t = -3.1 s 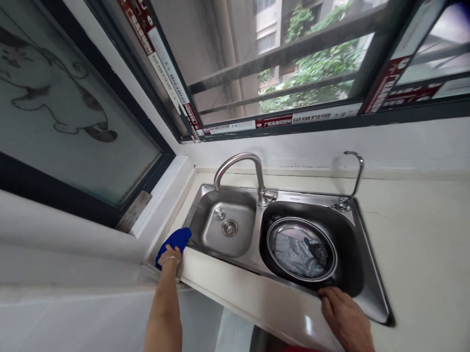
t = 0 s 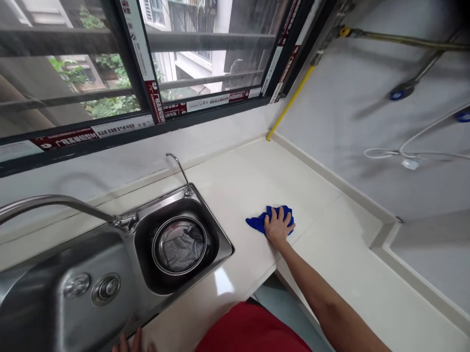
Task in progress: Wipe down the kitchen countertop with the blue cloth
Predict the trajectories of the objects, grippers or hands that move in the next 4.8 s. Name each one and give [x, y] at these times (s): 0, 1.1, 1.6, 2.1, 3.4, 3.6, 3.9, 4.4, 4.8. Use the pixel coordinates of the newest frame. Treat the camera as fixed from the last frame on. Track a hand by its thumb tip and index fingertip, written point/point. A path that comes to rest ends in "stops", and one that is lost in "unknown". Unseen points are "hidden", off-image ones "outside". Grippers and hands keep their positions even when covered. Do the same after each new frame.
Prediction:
blue cloth: [272, 220] [219, 217] [205, 195] [199, 188] [218, 224] [211, 215] [202, 202] [202, 198] [210, 213]
right hand: [268, 216]/[272, 209] [213, 224]/[209, 217] [202, 197]/[198, 183] [194, 194]/[192, 191] [218, 228]/[208, 218] [209, 217]/[201, 209] [200, 205]/[195, 199] [197, 202]/[193, 196] [206, 218]/[201, 213]

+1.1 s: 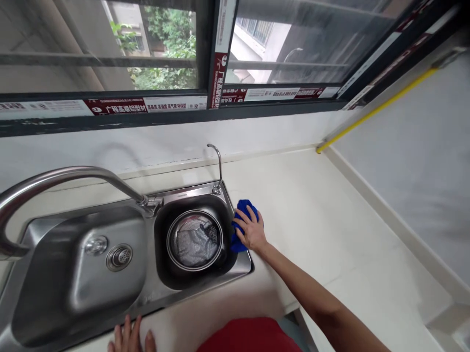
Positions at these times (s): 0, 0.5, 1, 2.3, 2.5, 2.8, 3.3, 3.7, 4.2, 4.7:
blue cloth: [245, 224] [234, 195] [229, 186] [242, 231] [236, 219] [229, 202] [230, 198] [236, 216] [246, 259] [292, 270]
right hand: [237, 230]/[233, 221] [230, 196]/[229, 181] [222, 191]/[220, 187] [241, 236]/[232, 222] [234, 221]/[227, 210] [226, 205]/[222, 196] [224, 201]/[220, 193] [230, 221]/[226, 213] [250, 268]/[242, 267] [292, 277]/[287, 260]

